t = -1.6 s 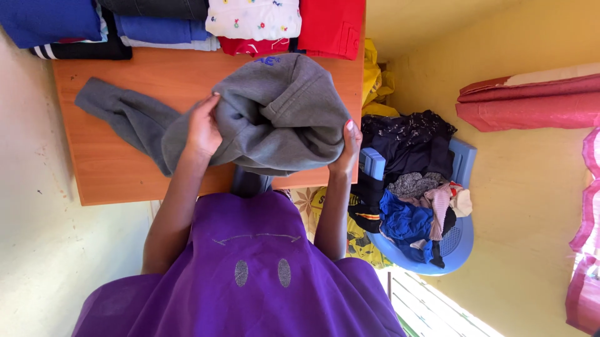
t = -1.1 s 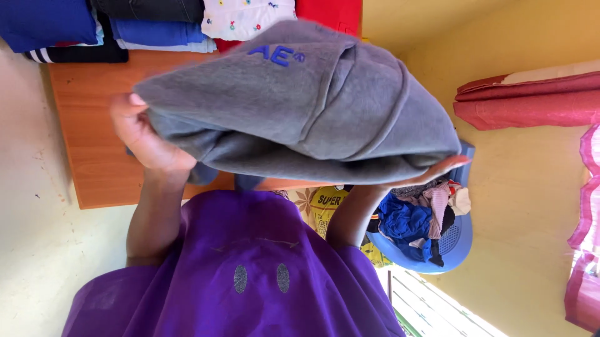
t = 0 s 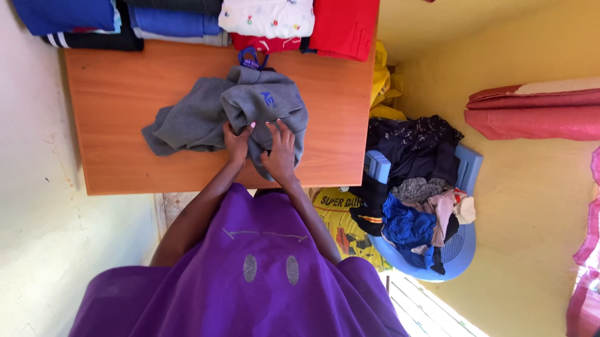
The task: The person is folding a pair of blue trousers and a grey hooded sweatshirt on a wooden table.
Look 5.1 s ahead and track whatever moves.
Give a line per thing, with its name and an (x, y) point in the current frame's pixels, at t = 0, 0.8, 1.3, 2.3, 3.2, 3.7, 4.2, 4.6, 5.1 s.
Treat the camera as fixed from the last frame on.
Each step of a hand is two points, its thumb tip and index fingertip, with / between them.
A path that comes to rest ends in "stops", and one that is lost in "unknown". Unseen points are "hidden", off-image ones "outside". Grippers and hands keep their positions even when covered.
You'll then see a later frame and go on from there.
grey sweatpants with blue drawstring: (239, 117) (243, 122) (237, 126) (237, 108) (238, 111) (240, 113) (243, 126) (242, 129) (237, 124)
left hand: (252, 123)/(236, 119) (246, 104)/(234, 88) (253, 145)/(257, 126) (257, 114)/(257, 97) (249, 133)/(244, 116) (228, 120)/(234, 113) (254, 102)/(275, 107) (250, 99)/(265, 112) (268, 129)/(256, 119)
right hand: (265, 147)/(269, 122) (302, 132)/(287, 121) (290, 146)/(269, 130) (262, 135)/(270, 116) (300, 131)/(303, 126) (303, 122)/(303, 115) (301, 129)/(315, 122) (294, 135)/(289, 133) (301, 127)/(303, 134)

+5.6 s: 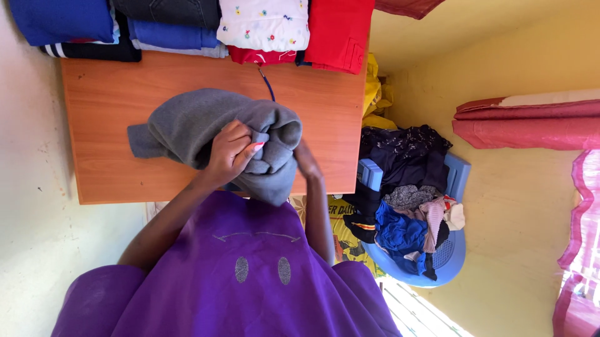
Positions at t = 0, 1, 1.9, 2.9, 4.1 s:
grey sweatpants with blue drawstring: (225, 136) (235, 127) (235, 128) (238, 131) (235, 127)
left hand: (262, 148)/(249, 151) (252, 147)/(235, 135) (220, 114)/(240, 115) (246, 135)/(234, 143) (226, 132)/(215, 118)
right hand: (292, 135)/(291, 124) (281, 133)/(280, 125) (276, 150)/(261, 146) (262, 180)/(279, 130) (271, 127)/(268, 121)

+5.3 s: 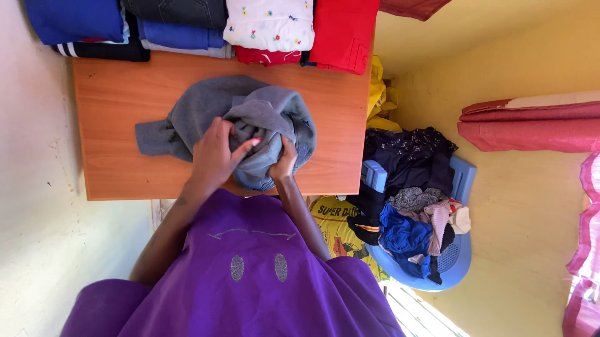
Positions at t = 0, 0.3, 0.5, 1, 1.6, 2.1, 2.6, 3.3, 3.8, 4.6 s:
left hand: (256, 143)/(235, 132) (245, 134)/(248, 137) (228, 130)/(245, 129) (236, 123)/(232, 121) (205, 121)/(236, 116) (236, 126)/(245, 131) (254, 145)/(242, 120) (251, 147)/(259, 134) (266, 185)/(264, 134) (210, 126)/(204, 120)
right hand: (287, 135)/(278, 125) (281, 171)/(281, 127) (270, 159)/(277, 133) (268, 144)/(283, 116) (305, 128)/(292, 130) (290, 131)/(269, 125) (241, 174)/(249, 136) (253, 164)/(263, 140) (261, 163)/(268, 162) (256, 155)/(281, 124)

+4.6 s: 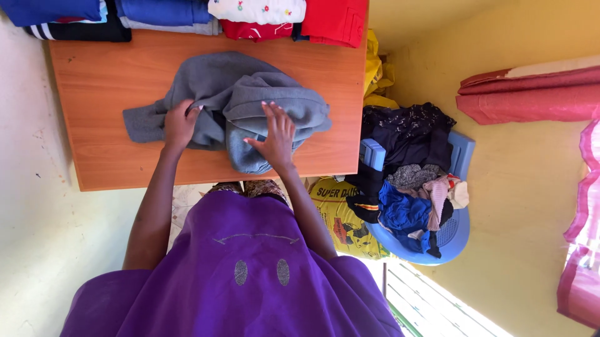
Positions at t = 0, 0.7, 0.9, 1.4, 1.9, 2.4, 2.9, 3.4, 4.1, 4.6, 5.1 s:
grey sweatpants with blue drawstring: (239, 110) (245, 100) (261, 107) (244, 108) (220, 106) (213, 123) (213, 129) (222, 142) (177, 115) (185, 116) (195, 128)
left hand: (200, 108)/(193, 102) (236, 118)/(230, 112) (302, 155)/(300, 146) (166, 106)/(181, 102) (130, 137)/(141, 132) (104, 171)/(130, 150) (122, 114)/(116, 113) (157, 160)/(162, 150) (107, 111)/(83, 104) (78, 74)/(61, 70) (211, 77)/(210, 71)
right hand: (248, 135)/(272, 102) (286, 133)/(308, 105) (273, 127)/(289, 96) (290, 117)/(292, 90) (314, 120)/(317, 116) (268, 166)/(266, 149) (211, 54)/(220, 53) (162, 105)/(162, 82) (156, 90)/(169, 78) (198, 133)/(209, 124) (261, 128)/(262, 133)

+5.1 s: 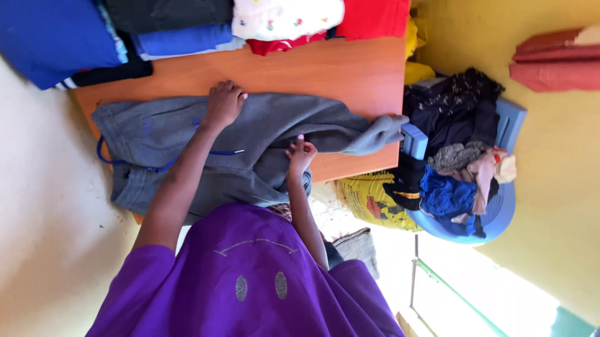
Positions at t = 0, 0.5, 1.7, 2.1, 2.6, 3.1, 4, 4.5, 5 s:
grey sweatpants with blue drawstring: (234, 150) (242, 139) (254, 134) (269, 128) (278, 122) (310, 111) (331, 91) (325, 91) (289, 103)
left hand: (244, 96)/(241, 89) (251, 86)/(247, 77) (314, 72)/(299, 76) (346, 85)/(337, 87) (368, 99)/(359, 102) (377, 80)/(381, 75) (440, 66)/(428, 62) (399, 76)/(417, 67) (249, 81)/(219, 72)
right hand: (298, 137)/(299, 140) (295, 125)/(295, 123) (341, 111)/(345, 106) (360, 124)/(362, 122) (367, 104)/(364, 105) (398, 108)/(396, 110) (403, 97)/(408, 91) (409, 91)/(413, 90) (318, 80)/(339, 63)

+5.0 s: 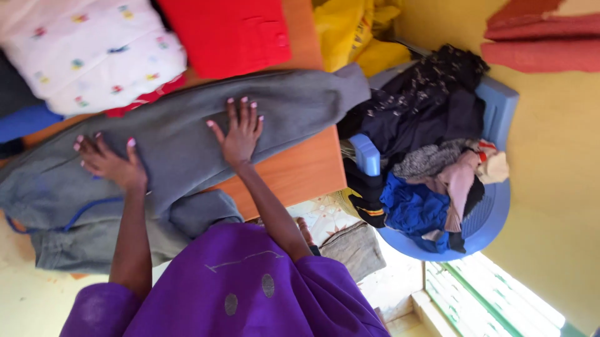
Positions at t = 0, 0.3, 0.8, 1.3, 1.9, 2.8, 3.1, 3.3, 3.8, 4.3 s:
grey sweatpants with blue drawstring: (173, 159) (153, 168) (131, 182) (125, 187) (144, 193) (161, 190) (161, 195) (164, 194) (175, 186) (194, 175)
left hand: (126, 140)/(89, 136) (124, 143)/(90, 129) (81, 193)/(49, 183) (107, 197)/(71, 183) (150, 189)/(134, 170) (212, 199)/(208, 186) (194, 189)/(197, 175) (211, 195)/(212, 182) (280, 191)/(277, 184) (294, 138)/(285, 129)
right hand: (206, 126)/(228, 101) (207, 117)/(238, 93) (151, 156)/(177, 135) (207, 179)/(217, 173) (287, 229)/(283, 217) (235, 212)/(234, 204) (244, 236)/(251, 228) (261, 219)/(266, 212) (277, 201)/(274, 193) (314, 168)/(311, 165)

